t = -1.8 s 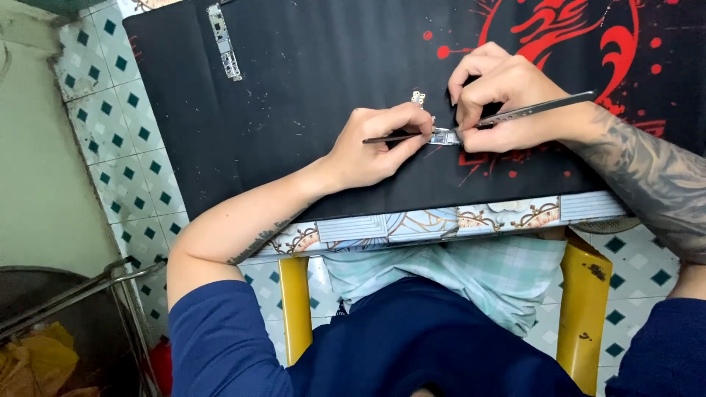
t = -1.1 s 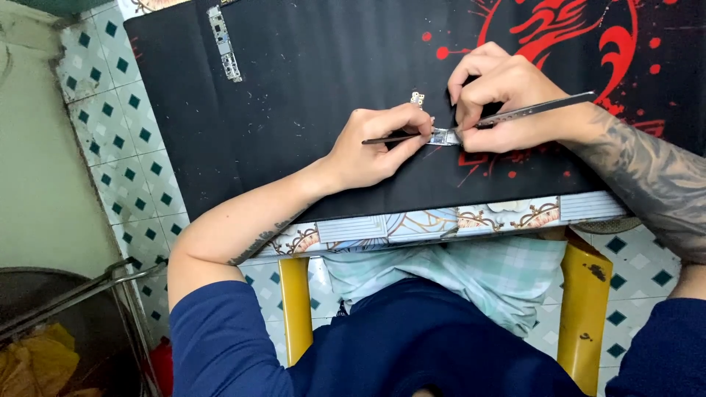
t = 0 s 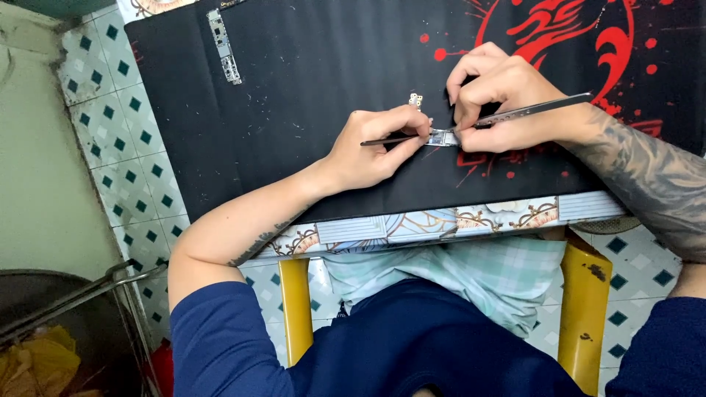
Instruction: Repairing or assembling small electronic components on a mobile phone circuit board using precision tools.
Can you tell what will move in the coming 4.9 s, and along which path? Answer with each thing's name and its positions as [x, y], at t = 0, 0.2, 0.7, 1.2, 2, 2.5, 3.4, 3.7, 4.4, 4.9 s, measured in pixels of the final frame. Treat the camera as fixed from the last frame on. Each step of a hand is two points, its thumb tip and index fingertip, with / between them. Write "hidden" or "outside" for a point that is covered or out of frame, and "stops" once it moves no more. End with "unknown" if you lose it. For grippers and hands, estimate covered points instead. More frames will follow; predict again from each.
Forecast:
right hand: [458, 135]/[476, 136] [457, 135]/[475, 135] [456, 132]/[476, 133] [459, 138]/[474, 138] [457, 104]/[463, 104] [456, 103]/[464, 103] [460, 139]/[472, 141] stops

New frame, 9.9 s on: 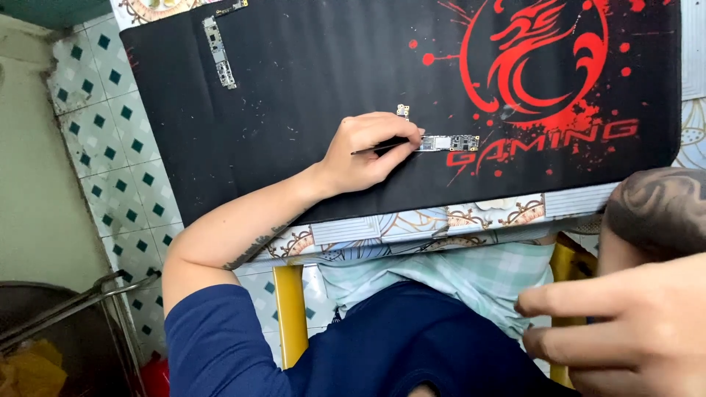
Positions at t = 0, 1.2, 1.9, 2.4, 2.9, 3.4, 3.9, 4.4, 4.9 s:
right hand: [591, 374]/[583, 351] [584, 375]/[599, 353] [581, 380]/[602, 363] [584, 385]/[609, 367] [586, 388]/[603, 368] [589, 394]/[601, 370] [593, 391]/[614, 370] [589, 381]/[595, 361] [587, 378]/[600, 360]

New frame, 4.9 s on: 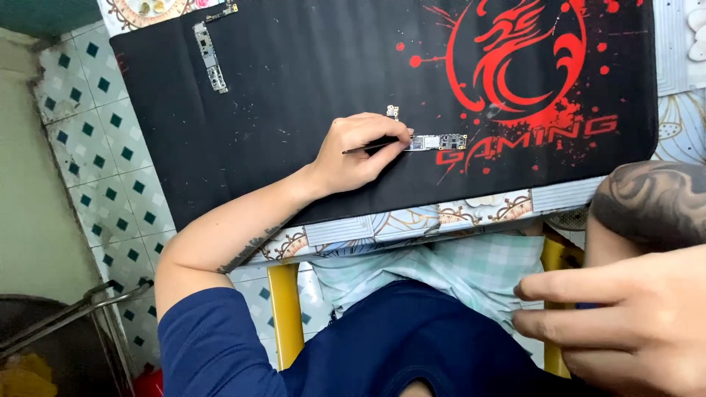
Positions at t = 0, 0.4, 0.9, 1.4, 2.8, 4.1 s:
long flat silver metal precision tool: hidden hidden hidden hidden outside [574, 182]
right hand: [573, 365]/[586, 348] [576, 371]/[580, 349] [583, 379]/[592, 353] outside/[561, 344] [659, 388]/outside [469, 210]/[459, 234]

